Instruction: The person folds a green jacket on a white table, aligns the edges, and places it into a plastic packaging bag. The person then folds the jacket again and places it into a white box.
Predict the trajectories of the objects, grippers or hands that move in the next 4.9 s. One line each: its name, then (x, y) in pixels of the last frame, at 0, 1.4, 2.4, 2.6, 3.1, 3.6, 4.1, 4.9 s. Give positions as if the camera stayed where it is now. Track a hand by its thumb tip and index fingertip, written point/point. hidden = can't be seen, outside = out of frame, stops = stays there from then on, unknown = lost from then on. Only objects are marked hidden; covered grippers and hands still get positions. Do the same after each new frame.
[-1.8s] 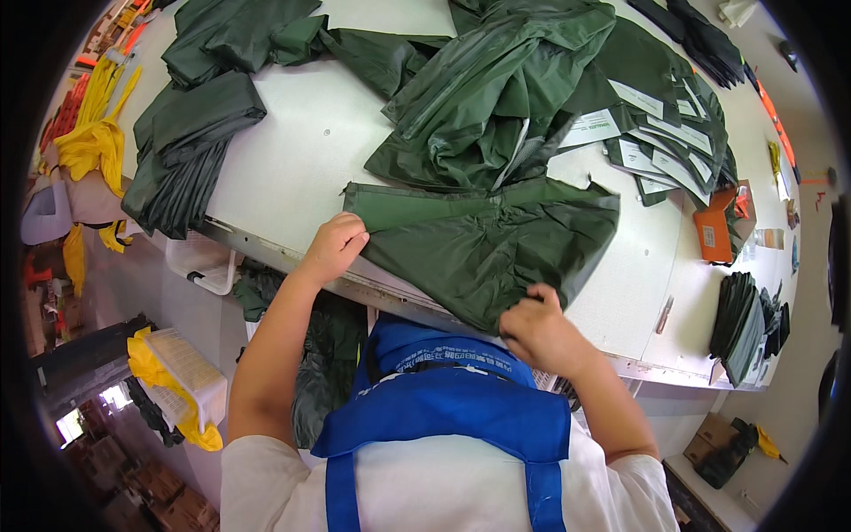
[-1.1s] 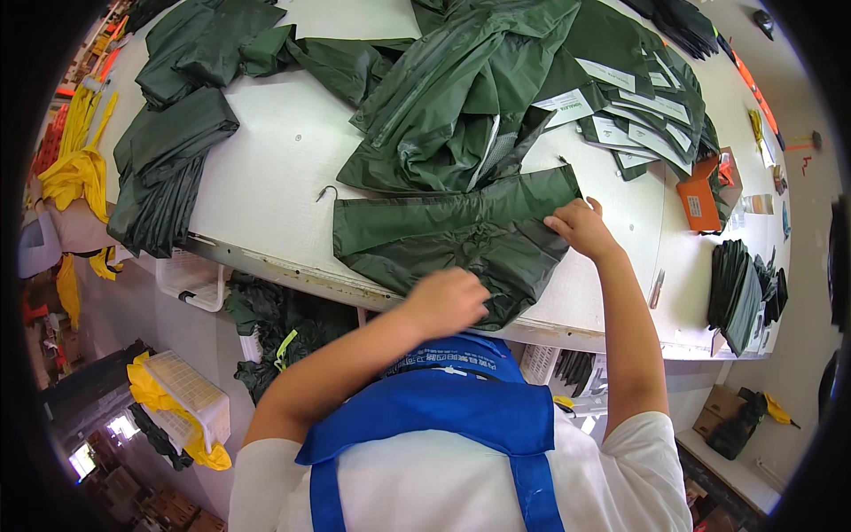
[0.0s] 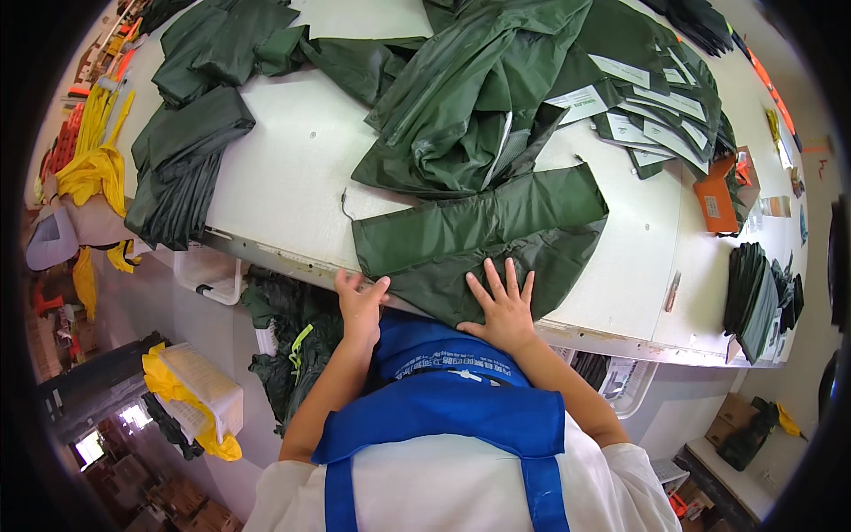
small thread snips: (672, 291) (672, 291) (542, 227) (538, 225) (541, 225) (540, 225) (537, 224) (655, 268)
left hand: (384, 278)/(362, 268) (504, 234)/(502, 197) (516, 225)/(508, 222) (514, 228)/(510, 224) (512, 229)/(510, 226) (511, 232)/(509, 231) (512, 232)/(509, 231) (505, 271)/(514, 235)
right hand: (463, 326)/(471, 274) (624, 242)/(637, 241) (538, 240)/(550, 225) (535, 238)/(548, 225) (540, 243)/(553, 231) (539, 241)/(551, 232) (539, 238)/(549, 227) (570, 237)/(570, 220)

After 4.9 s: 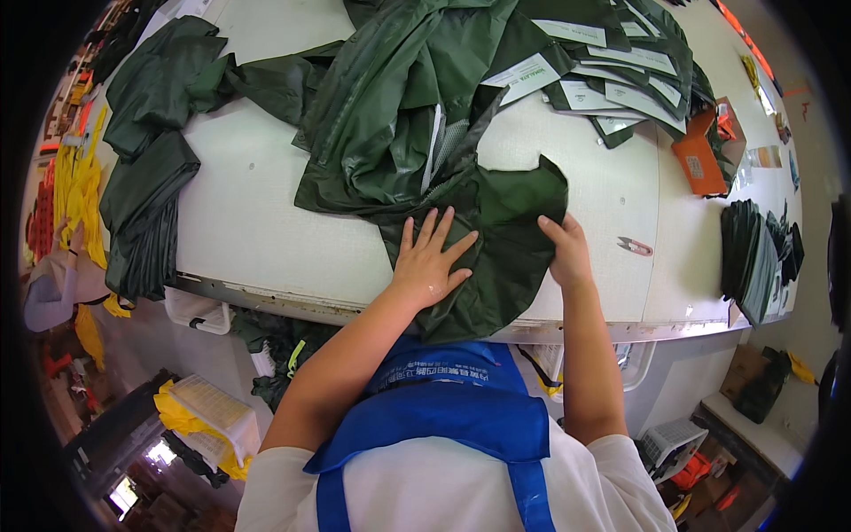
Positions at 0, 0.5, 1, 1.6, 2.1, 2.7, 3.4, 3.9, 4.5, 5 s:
green rain jacket: (403, 126) (400, 122) (394, 115) (400, 110) (396, 108) (397, 99) (401, 91) (397, 63) (396, 53) (393, 68)
left hand: (467, 273)/(471, 233) (450, 280)/(454, 241) (383, 241)/(394, 224) (430, 264)/(424, 256) (438, 267)/(437, 250) (433, 248)/(429, 240) (438, 233)/(428, 225) (421, 221)/(415, 206) (397, 219)/(394, 205) (391, 241)/(391, 236)
right hand: (531, 228)/(531, 208) (489, 282)/(465, 261) (475, 245)/(483, 231) (474, 265)/(462, 241) (453, 236)/(449, 221) (461, 259)/(456, 246) (462, 214)/(463, 185) (461, 203)/(464, 195) (471, 198)/(477, 187) (473, 228)/(480, 211)

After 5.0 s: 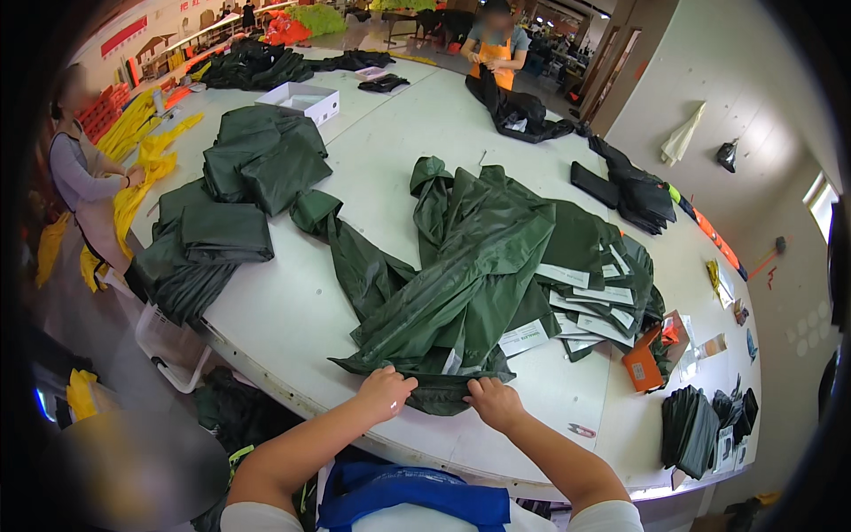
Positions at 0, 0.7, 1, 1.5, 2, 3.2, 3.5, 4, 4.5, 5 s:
green rain jacket: (449, 279) (443, 315) (446, 314) (446, 319) (445, 316) (456, 345) (458, 347) (463, 347) (464, 345) (468, 331)
small thread snips: (582, 430) (582, 430) (582, 430) (582, 430) (582, 430) (582, 430) (584, 429) (462, 423) (460, 414) (424, 457)
left hand: (407, 395)/(407, 391) (458, 411)/(462, 403) (457, 412)/(458, 408) (474, 420)/(459, 416) (464, 420)/(458, 419) (387, 419)/(389, 416) (406, 424)/(405, 409) (420, 430)/(420, 419) (425, 437)/(424, 425) (473, 328)/(451, 303)
right hand: (466, 401)/(474, 391) (488, 409)/(482, 393) (478, 407)/(480, 393) (475, 405)/(482, 398) (473, 421)/(476, 415) (453, 457)/(448, 439) (586, 432)/(595, 417) (472, 426)/(472, 408) (445, 422)/(452, 409) (436, 460)/(426, 445)

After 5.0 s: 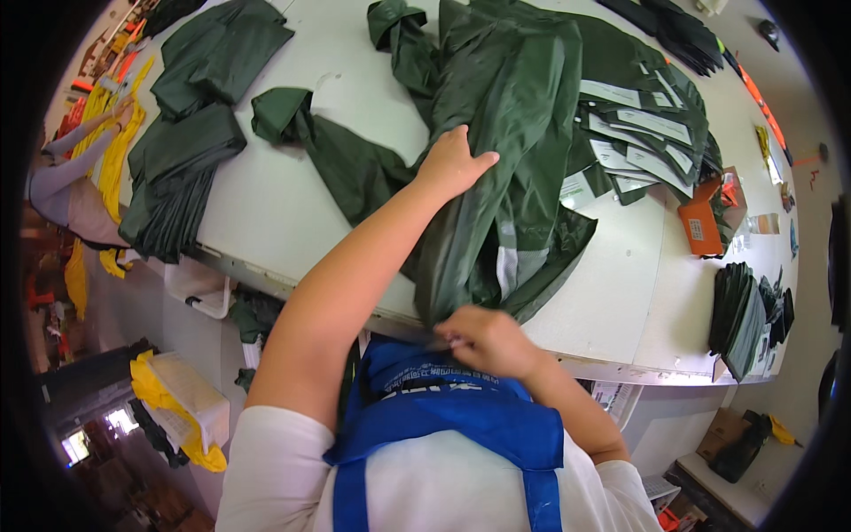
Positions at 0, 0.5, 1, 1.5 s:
green rain jacket: (485, 166) (428, 136) (429, 158) (468, 172)
small thread snips: (445, 343) (591, 237) hidden hidden
left hand: (493, 161)/(461, 132) (232, 117)/(195, 101) (560, 214)/(563, 190) (489, 94)/(484, 61)
right hand: (460, 346)/(446, 328) (572, 241)/(582, 239) (582, 305)/(591, 305) (705, 294)/(700, 300)

